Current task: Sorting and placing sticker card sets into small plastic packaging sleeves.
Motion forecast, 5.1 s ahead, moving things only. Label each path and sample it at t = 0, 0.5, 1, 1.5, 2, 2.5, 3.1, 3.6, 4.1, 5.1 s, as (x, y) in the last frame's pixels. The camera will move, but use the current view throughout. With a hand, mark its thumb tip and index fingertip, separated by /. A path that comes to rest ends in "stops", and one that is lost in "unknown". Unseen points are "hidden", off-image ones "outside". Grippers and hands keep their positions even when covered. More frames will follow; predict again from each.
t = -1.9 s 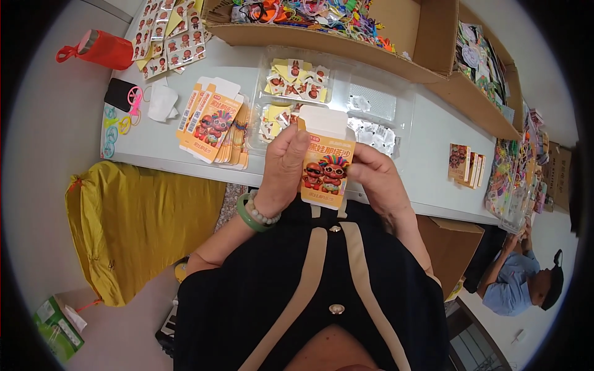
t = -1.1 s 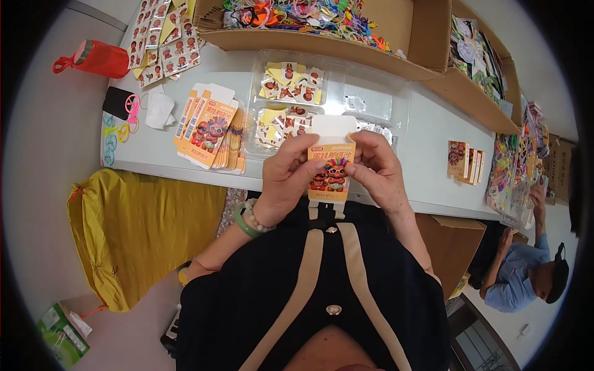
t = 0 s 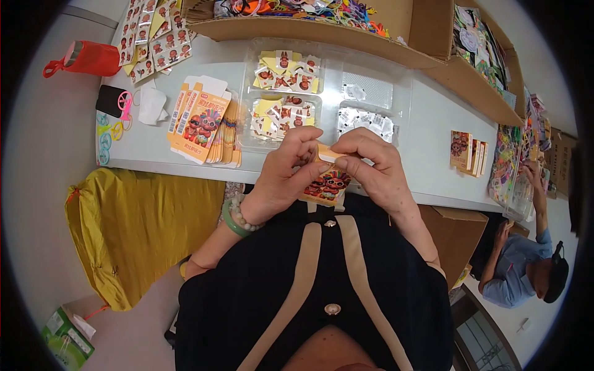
orange cartoon carton: (327, 178) (328, 182) (324, 185) (308, 179) (377, 119) (336, 121) (338, 187) (343, 121) (336, 142) (322, 113)
green picture card: hidden hidden hidden hidden hidden hidden (487, 76) (422, 99) (360, 114) (321, 111)
left hand: (324, 166)/(317, 134) (318, 169)/(322, 140) (318, 168)/(324, 156) (303, 142)/(308, 138) (349, 128)/(352, 99) (343, 135)/(349, 98) (332, 205)/(361, 180) (355, 159)/(355, 107) (345, 164)/(352, 139) (335, 136)/(337, 107)
right hand: (341, 160)/(339, 153) (353, 165)/(339, 153) (348, 170)/(339, 158) (337, 173)/(327, 148) (386, 140)/(384, 119) (478, 72)/(482, 60) (492, 74)/(493, 71) (449, 108)/(466, 92) (397, 121)/(403, 105) (393, 43)/(392, 37)

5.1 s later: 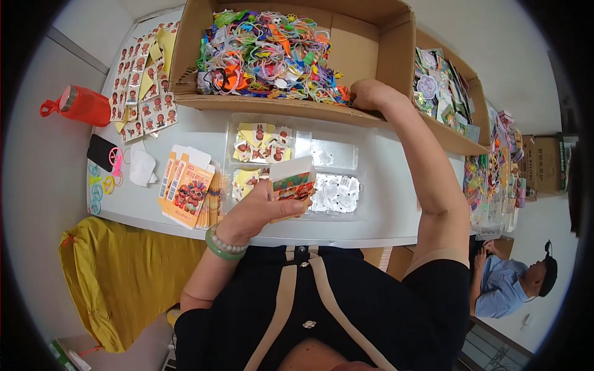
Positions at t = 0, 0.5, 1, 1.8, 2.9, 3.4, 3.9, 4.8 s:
orange cartoon carton: (293, 184) (288, 182) (288, 184) (286, 187) (282, 214) (291, 211) (277, 195) (291, 198)
green picture card: (292, 182) (287, 180) (287, 181) (286, 184) hidden (291, 206) (275, 194) (289, 195)
left hand: (304, 206)/(307, 175) (298, 203)/(304, 175) (300, 205)/(304, 177) (299, 210)/(303, 184) (306, 241)/(312, 213) (301, 241)/(309, 207) (290, 221)/(293, 183) (303, 226)/(304, 187)
right hand: (357, 101)/(357, 94) (353, 87)/(352, 85) (328, 87)/(324, 83) (337, 94)/(337, 91) (301, 225)/(286, 216) (311, 218)/(301, 211) (355, 178)/(350, 165) (343, 180)/(341, 176)

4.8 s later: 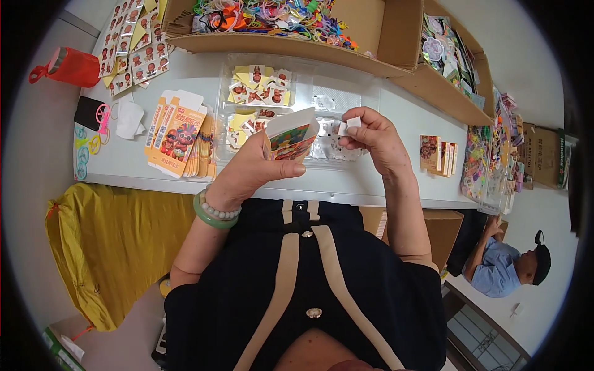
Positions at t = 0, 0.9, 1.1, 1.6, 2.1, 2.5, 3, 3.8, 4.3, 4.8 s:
orange cartoon carton: (292, 139) (290, 140) (288, 138) (308, 150) (297, 160) (248, 158) (207, 143) (237, 145) (267, 158) (285, 167)
green picture card: (291, 136) (289, 137) (287, 135) (309, 147) (275, 149) (244, 152) (206, 143) (235, 143) (260, 154) (285, 164)
small white packet: (351, 126) (325, 133) (327, 137) (355, 132) (332, 159) hidden hidden hidden hidden hidden
yellow-backed sticker: hidden hidden hidden hidden hidden hidden (265, 130) (293, 124) hidden hidden
left hand: (306, 170)/(306, 130) (307, 168)/(304, 135) (305, 167)/(305, 134) (319, 180)/(321, 140) (316, 190)/(321, 147) (265, 194)/(278, 140) (230, 165)/(223, 120) (255, 168)/(251, 131) (289, 184)/(290, 142) (297, 198)/(303, 155)
right hand: (348, 128)/(345, 124) (331, 139)/(329, 131) (334, 139)/(332, 132) (346, 140)/(348, 132) (322, 162)/(314, 145) (348, 142)/(342, 136) (282, 138)/(277, 132) (298, 123)/(294, 119) (289, 155)/(274, 148) (312, 148)/(304, 139)

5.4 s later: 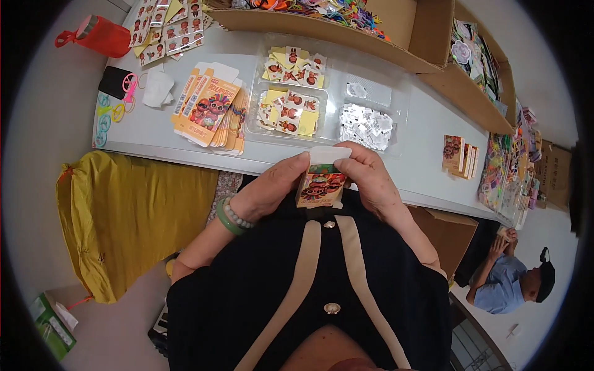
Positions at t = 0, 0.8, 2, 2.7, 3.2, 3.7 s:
orange cartoon carton: (323, 183) (320, 184) (316, 191) (323, 164) (453, 154) (451, 156)
orange cartoon carton: (210, 108) (210, 108) (210, 108) (210, 108) (220, 90) (235, 89)
left hand: (313, 158)/(330, 161) (308, 161)/(315, 160) (303, 182)/(315, 165) (301, 157)/(309, 137) (250, 121)/(238, 98) (248, 121)/(210, 72)
right hand: (338, 162)/(327, 155) (335, 169)/(326, 154) (333, 180)/(325, 166) (328, 176)/(329, 144) (460, 157)/(467, 151) (386, 134)/(387, 114)

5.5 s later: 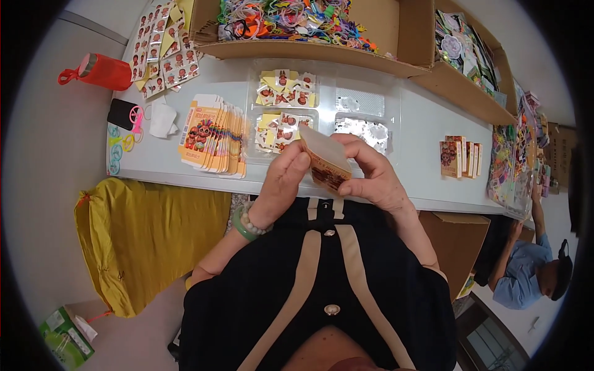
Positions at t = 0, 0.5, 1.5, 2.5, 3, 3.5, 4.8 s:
orange cartoon carton: (327, 164) (328, 172) (328, 185) (325, 195) (327, 194) (345, 141) (325, 128)
left hand: (307, 155)/(318, 146) (321, 173)/(324, 153) (316, 174)/(315, 156) (321, 181)/(321, 160) (319, 175)/(323, 169) (350, 159)/(360, 115) (335, 139)/(337, 107)
right hand: (340, 193)/(334, 161) (346, 166)/(349, 141) (343, 180)/(340, 163) (344, 182)/(335, 168) (347, 179)/(340, 167) (364, 149)/(360, 130) (494, 78)/(492, 75)

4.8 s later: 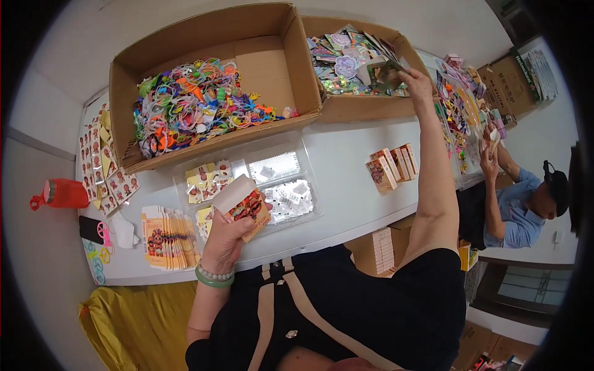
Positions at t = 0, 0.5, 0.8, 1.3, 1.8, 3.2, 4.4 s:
orange cartoon carton: (244, 210) (249, 208) (248, 207) (239, 210) (242, 202) (239, 202) (244, 228)
green picture card: (385, 75) (250, 179) (239, 206) (237, 209) (239, 200) (237, 200) hidden
pale plastic loop toy: hidden hidden hidden hidden hidden (250, 99) (238, 230)
left hand: (250, 221)/(251, 185) (265, 228)/(258, 190) (263, 233)/(262, 202) (251, 229)/(250, 195) (253, 221)/(252, 191) (251, 221)/(248, 194) (263, 245)/(262, 219)
right hand: (401, 71)/(399, 69) (283, 174)/(268, 157) (267, 190)/(248, 186) (281, 116)/(275, 104) (270, 116)/(265, 107) (258, 94)/(264, 99) (259, 236)/(242, 231)

